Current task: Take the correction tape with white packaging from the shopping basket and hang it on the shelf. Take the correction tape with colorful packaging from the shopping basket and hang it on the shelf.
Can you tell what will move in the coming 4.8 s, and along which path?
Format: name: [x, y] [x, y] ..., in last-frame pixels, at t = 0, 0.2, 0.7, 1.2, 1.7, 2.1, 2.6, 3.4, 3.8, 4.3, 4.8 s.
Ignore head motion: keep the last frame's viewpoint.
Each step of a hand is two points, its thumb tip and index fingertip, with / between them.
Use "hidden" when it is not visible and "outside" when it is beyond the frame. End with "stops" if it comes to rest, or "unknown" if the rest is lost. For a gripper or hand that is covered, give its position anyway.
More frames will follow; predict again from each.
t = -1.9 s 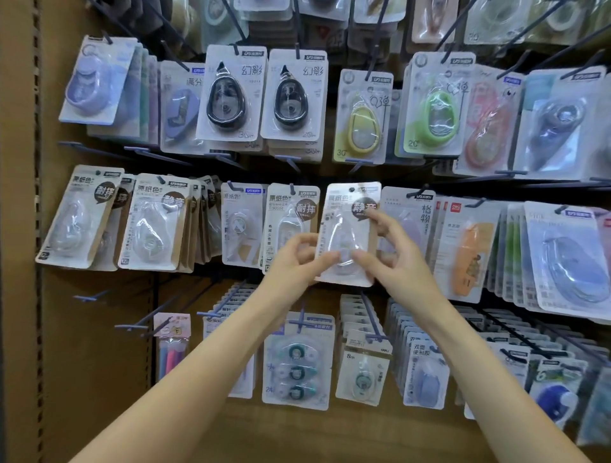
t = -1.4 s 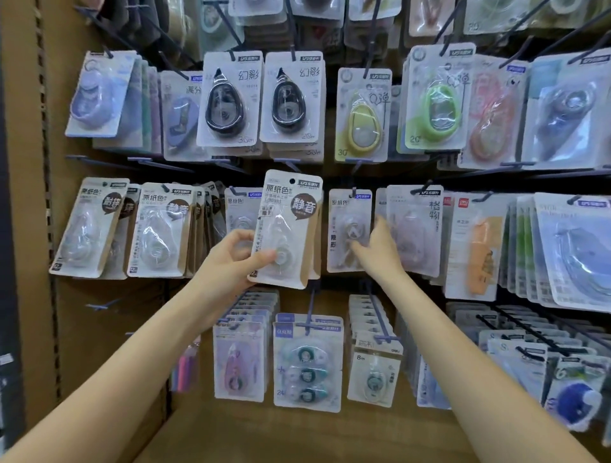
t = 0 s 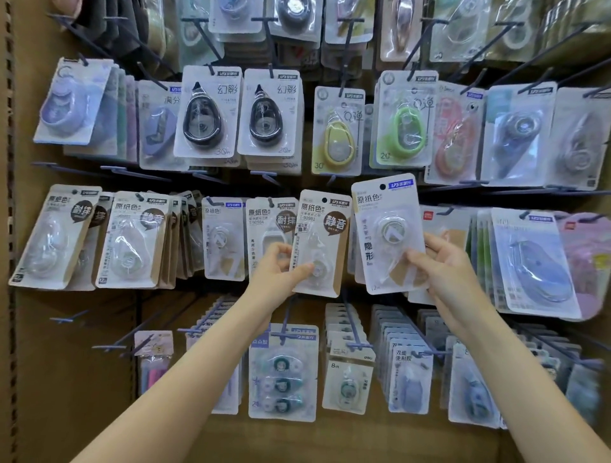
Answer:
white correction tape pack with blue label: [390, 234] [385, 238] [383, 239] [385, 241] [253, 257] [206, 241] [209, 242] hidden hidden hidden hidden
left hand: [315, 262]/[302, 250] [322, 257]/[309, 246] [325, 265]/[317, 250] [324, 261]/[312, 241] [225, 270]/[222, 237] [188, 268]/[190, 229] [191, 279]/[193, 241] unknown
right hand: [403, 247]/[396, 233] [398, 250]/[391, 235] [396, 252]/[389, 237] [398, 256]/[390, 238] [277, 264]/[277, 216] [226, 246]/[227, 213] [225, 246]/[234, 216] outside unknown

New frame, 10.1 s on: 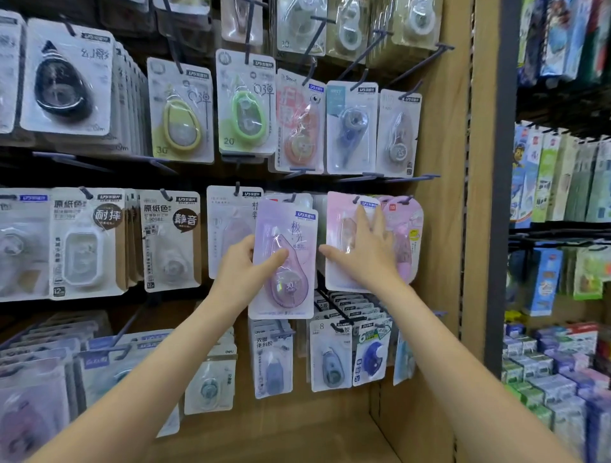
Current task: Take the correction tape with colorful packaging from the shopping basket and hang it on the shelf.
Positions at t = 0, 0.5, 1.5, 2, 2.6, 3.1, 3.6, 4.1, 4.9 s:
white and brown pack of clear teardrop correction tape: [171, 240] [171, 240] [171, 240] [171, 240] [177, 240] [78, 237] outside [11, 260] outside
purple correction tape pack: [284, 259] [288, 255] [351, 243] [195, 247] [227, 248] [191, 246] [167, 244] [172, 238] [169, 233]
pink correction tape pack: [355, 242] [364, 240] stops
left hand: [285, 246]/[285, 240] [284, 241]/[287, 235] [321, 242]/[321, 226] [161, 250]/[159, 219] [162, 242]/[139, 225] [37, 234]/[45, 246] outside outside outside
right hand: [319, 244]/[359, 204] [336, 244]/[358, 207] [360, 228]/[358, 207] [192, 265]/[205, 206] [227, 255]/[234, 211] [196, 251]/[202, 205] [171, 248]/[178, 203] [175, 235]/[181, 194] [162, 259]/[163, 227]

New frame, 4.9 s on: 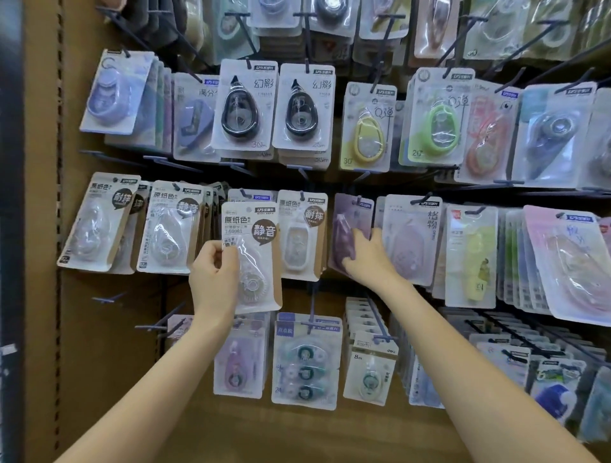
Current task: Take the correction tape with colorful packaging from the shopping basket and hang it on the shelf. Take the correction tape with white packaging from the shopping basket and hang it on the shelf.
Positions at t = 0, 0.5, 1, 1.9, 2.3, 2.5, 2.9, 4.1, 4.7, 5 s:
white and brown pack of clear teardrop correction tape: [251, 257] [243, 225] [231, 227] [229, 231] [243, 233] [246, 227] stops
teal correction tape pack: hidden hidden hidden hidden hidden hidden outside outside [300, 336] [462, 297]
white and brown pack of clear teardrop correction tape: hidden hidden hidden hidden hidden hidden hidden outside [244, 323] [359, 286]
white correction tape pack with blue label: hidden hidden hidden hidden hidden hidden hidden outside [212, 455] [403, 290]
left hand: [230, 249]/[237, 260] [224, 226]/[226, 221] [214, 222]/[218, 212] [211, 218]/[216, 212] [195, 245]/[203, 225] [56, 364]/[76, 338] unknown
right hand: [343, 255]/[343, 228] [331, 234]/[327, 219] [330, 239]/[323, 229] [245, 219]/[235, 182] [247, 240]/[241, 222] [162, 314]/[150, 301] outside outside [311, 285]/[297, 282] [475, 254]/[459, 254]

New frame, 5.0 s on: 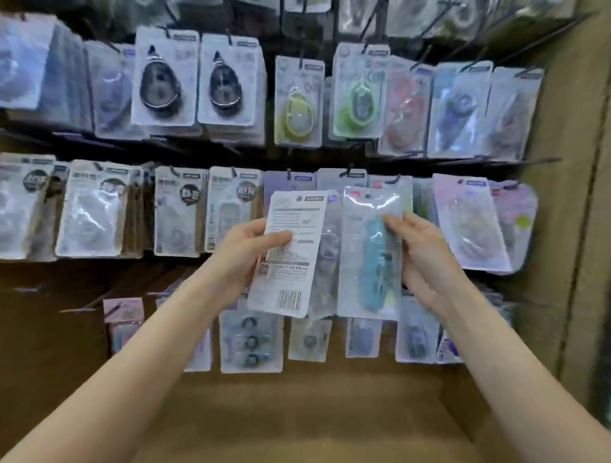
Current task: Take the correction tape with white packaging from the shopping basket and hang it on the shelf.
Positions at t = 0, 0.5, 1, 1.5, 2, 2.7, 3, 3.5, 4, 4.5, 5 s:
teal correction tape pack: [370, 253] [400, 225] stops
white and brown pack of clear teardrop correction tape: [287, 253] [294, 229] [276, 258] [231, 249] [136, 266] [105, 292] [87, 299] [58, 283] [77, 282] [74, 270] [138, 263]
white correction tape pack with blue label: [327, 253] [341, 235] [336, 258] [333, 236] [240, 235] [182, 249] [192, 253] [159, 204] [162, 207] [160, 212] [160, 177]
left hand: [291, 236]/[300, 229] [300, 213]/[304, 205] [267, 234]/[274, 229] [220, 227]/[199, 189] [98, 230]/[124, 221] [140, 251]/[151, 240] [116, 242]/[132, 245] [43, 246]/[61, 218] [56, 245]/[55, 212] [50, 239]/[48, 197] [113, 228]/[151, 244]
right hand: [382, 215]/[369, 216] [410, 190]/[402, 181] [326, 243]/[349, 194] [328, 230]/[341, 195] [235, 217]/[248, 194] [220, 227]/[237, 215] [230, 238]/[234, 213] [172, 158]/[166, 151] [178, 160]/[170, 154] [186, 180]/[174, 153] [141, 211]/[136, 201]

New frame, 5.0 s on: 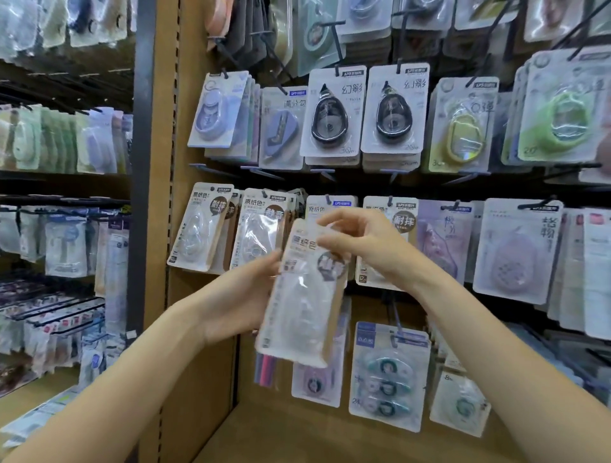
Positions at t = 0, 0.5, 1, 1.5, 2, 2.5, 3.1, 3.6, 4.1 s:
white and brown pack of clear teardrop correction tape: [304, 292] [328, 274] [324, 241] [324, 233] stops
white and brown pack of rectangular correction tape: hidden hidden hidden hidden outside outside [127, 453] [367, 317] [387, 239]
left hand: [292, 257]/[317, 274] [311, 273]/[321, 269] [300, 274]/[306, 246] [177, 342]/[198, 326] outside outside [100, 443]/[110, 440] [346, 308]/[349, 277] [367, 253]/[369, 218]
right hand: [316, 242]/[315, 232] [334, 232]/[331, 218] [331, 204]/[327, 186] [285, 263]/[283, 234] outside outside [172, 454]/[165, 433] [362, 253]/[372, 237] [396, 204]/[391, 183]

